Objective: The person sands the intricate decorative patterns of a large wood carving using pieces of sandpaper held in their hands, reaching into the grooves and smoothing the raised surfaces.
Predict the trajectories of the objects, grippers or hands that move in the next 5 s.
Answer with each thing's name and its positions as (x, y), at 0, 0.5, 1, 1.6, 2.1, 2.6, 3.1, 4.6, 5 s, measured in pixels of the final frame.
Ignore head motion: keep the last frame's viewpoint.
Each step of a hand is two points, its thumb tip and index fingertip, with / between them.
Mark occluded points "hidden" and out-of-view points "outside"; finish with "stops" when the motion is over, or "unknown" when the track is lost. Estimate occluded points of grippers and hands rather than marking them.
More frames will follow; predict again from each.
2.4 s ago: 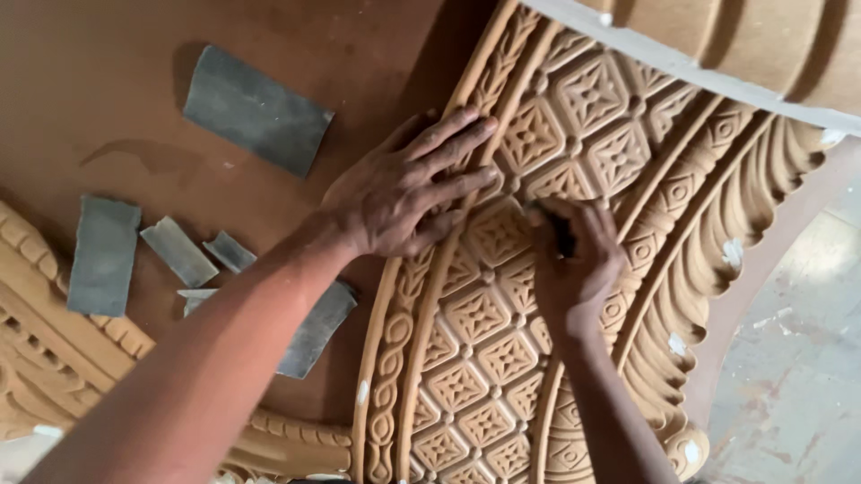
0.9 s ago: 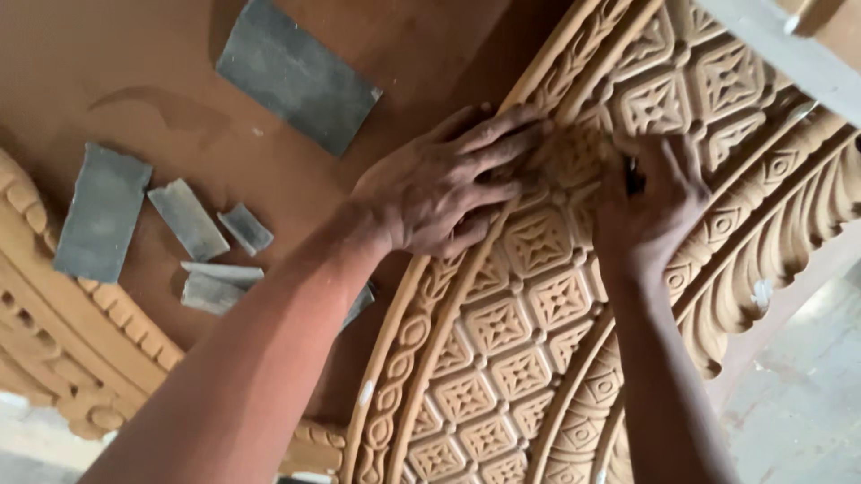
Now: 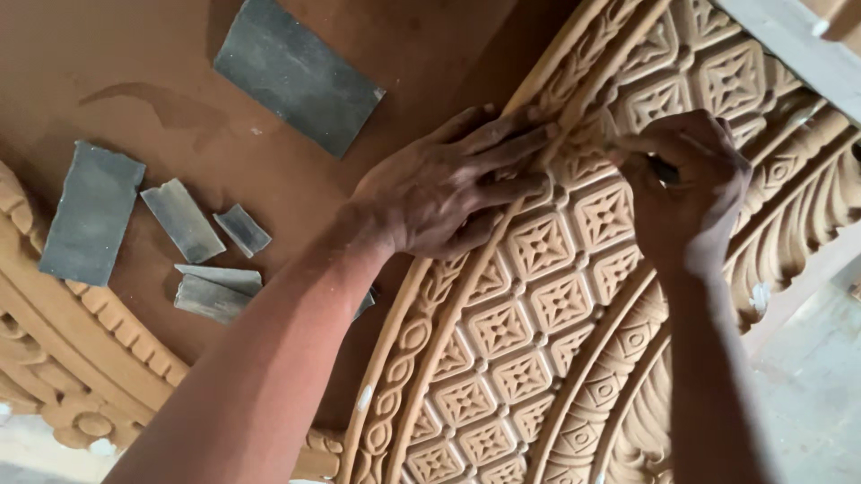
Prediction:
small folded gray sandpaper: (651, 164) (616, 171) (596, 176) (603, 168) (594, 163) (609, 178) (575, 175) (572, 125) (581, 103)
left hand: (503, 224)/(551, 179) (498, 219)/(548, 179) (502, 225)/(552, 176) (503, 218)/(555, 175) (506, 221)/(556, 176) (508, 215)/(553, 173) (503, 222)/(552, 176) (497, 211)/(537, 165) (495, 209)/(529, 168)
right hand: (622, 152)/(630, 147) (612, 174)/(621, 169) (599, 176)/(613, 170) (599, 167)/(609, 172) (587, 163)/(600, 160) (582, 157)/(592, 156) (573, 160)/(569, 160) (579, 123)/(585, 121) (584, 115)/(593, 108)

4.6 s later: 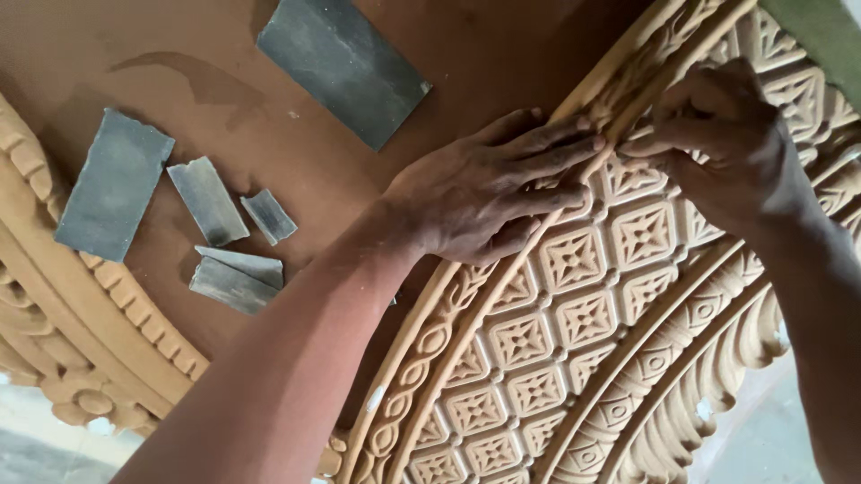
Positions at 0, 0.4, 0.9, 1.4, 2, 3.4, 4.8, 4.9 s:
small folded gray sandpaper: (630, 151) (643, 129) (680, 162) (672, 161) (688, 152) (664, 190) (636, 205) (636, 212)
left hand: (541, 233)/(591, 190) (538, 230)/(581, 192) (535, 223)/(580, 191) (537, 216)/(580, 182) (536, 219)/(581, 192) (533, 239)/(582, 200) (526, 224)/(572, 189) (534, 218)/(579, 186)
right hand: (637, 148)/(646, 148) (645, 142)/(657, 136) (647, 150)/(661, 145) (663, 141)/(665, 145) (659, 140)/(668, 146) (655, 171)/(657, 175) (637, 197)/(624, 199) (641, 185)/(631, 190)

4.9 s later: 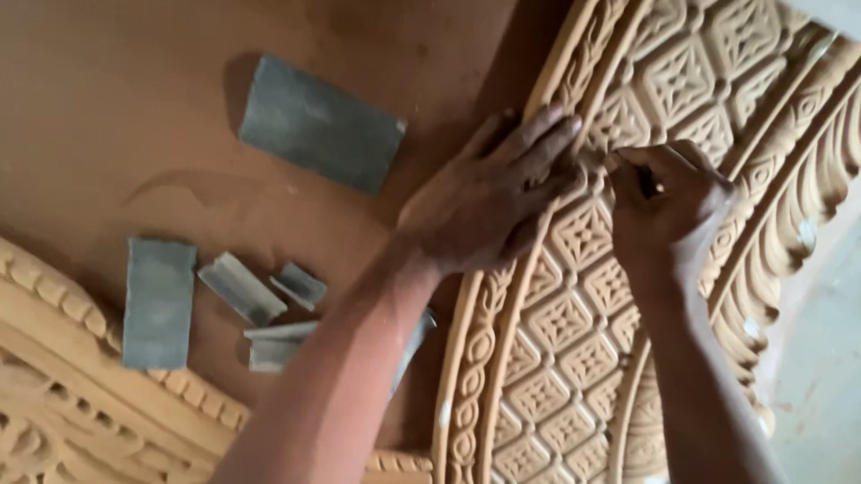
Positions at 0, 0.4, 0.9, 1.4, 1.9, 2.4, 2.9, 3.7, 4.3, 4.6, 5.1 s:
small folded gray sandpaper: (638, 175) (668, 156) (643, 156) (639, 130) (599, 130) (643, 119) (613, 174) (567, 193) (566, 194) (615, 172) (678, 230)
left hand: (550, 213)/(581, 172) (547, 219)/(575, 177) (552, 231)/(582, 182) (555, 220)/(580, 176) (546, 220)/(576, 175) (546, 216)/(576, 169) (556, 198)/(574, 144) (553, 210)/(568, 151) (544, 217)/(571, 153) (544, 208)/(572, 146) (543, 208)/(581, 146)
right hand: (634, 150)/(626, 158) (639, 142)/(637, 142) (625, 143)/(631, 139) (615, 118)/(612, 122) (616, 124)/(624, 129) (618, 138)/(626, 136) (590, 163)/(593, 164) (569, 188)/(572, 194) (572, 191)/(576, 195) (608, 170)/(621, 166) (654, 216)/(663, 212)

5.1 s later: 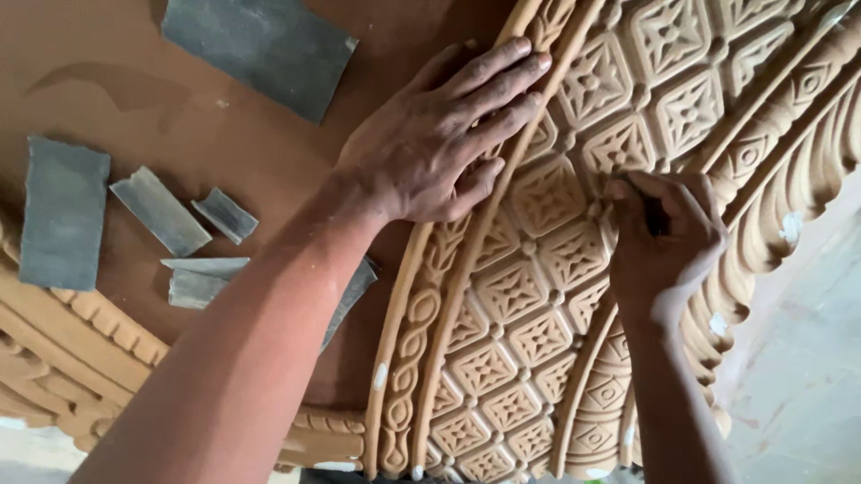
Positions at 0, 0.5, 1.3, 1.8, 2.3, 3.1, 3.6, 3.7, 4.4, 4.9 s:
small folded gray sandpaper: (643, 204) (640, 196) (612, 197) (606, 183) (664, 224) (633, 221) (641, 218) (650, 211) (677, 195) (659, 205)
left hand: (498, 165)/(544, 96) (497, 160)/(545, 97) (496, 162)/(543, 94) (502, 165)/(547, 100) (507, 163)/(551, 100) (582, 116)/(601, 60) (579, 114)/(596, 63) (577, 116)/(596, 60) (574, 126)/(593, 66) (578, 119)/(590, 67)
right hand: (620, 187)/(630, 182) (616, 174)/(629, 178) (609, 184)/(607, 181) (606, 171)/(606, 171) (641, 199)/(655, 190) (631, 187)/(627, 202) (640, 188)/(639, 198) (650, 187)/(647, 192) (654, 167)/(658, 165) (638, 184)/(649, 176)

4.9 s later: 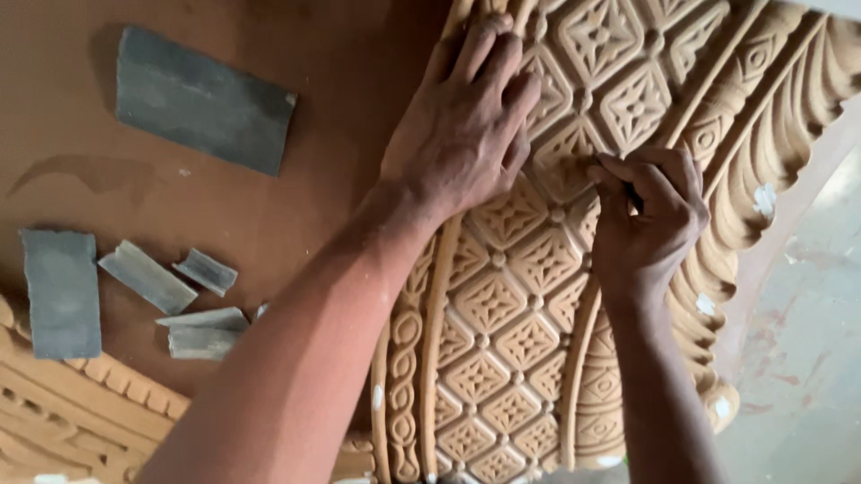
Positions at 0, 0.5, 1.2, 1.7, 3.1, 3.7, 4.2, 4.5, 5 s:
small folded gray sandpaper: (622, 188) (605, 178) (613, 187) (614, 252) outside (547, 199) (557, 142) (548, 137) (551, 134)
left hand: (524, 124)/(525, 74) (522, 129)/(520, 74) (511, 120)/(505, 89) (523, 105)/(518, 93) outside (576, 197)/(559, 178) (563, 148)/(558, 136) (553, 135)/(550, 134) (543, 124)/(563, 117)
right hand: (599, 171)/(604, 163) (591, 164)/(592, 164) (595, 166)/(600, 165) (649, 237)/(622, 220) outside (699, 179)/(735, 154) (677, 140)/(735, 104) (676, 134)/(723, 111) (679, 143)/(710, 111)

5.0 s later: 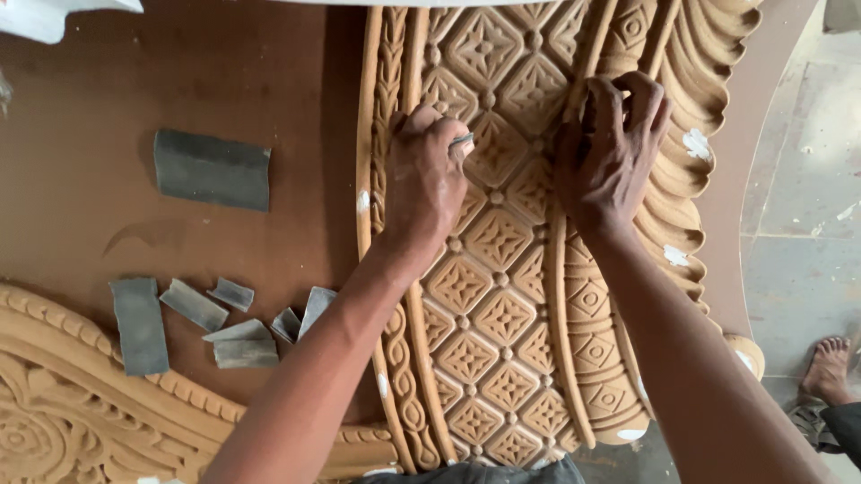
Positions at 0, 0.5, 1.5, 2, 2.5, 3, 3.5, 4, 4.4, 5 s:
small folded gray sandpaper: (460, 141) (470, 142) (489, 134) (467, 149) (490, 157) (492, 160) (497, 159) (486, 156) stops
left hand: (453, 136)/(463, 126) (471, 140)/(467, 140) (479, 134)/(477, 134) (468, 149)/(468, 140) (475, 153)/(473, 159) (484, 153)/(478, 158) (478, 155)/(477, 150) (492, 164)/(480, 152) (494, 152)/(483, 145) (489, 151)/(484, 157)

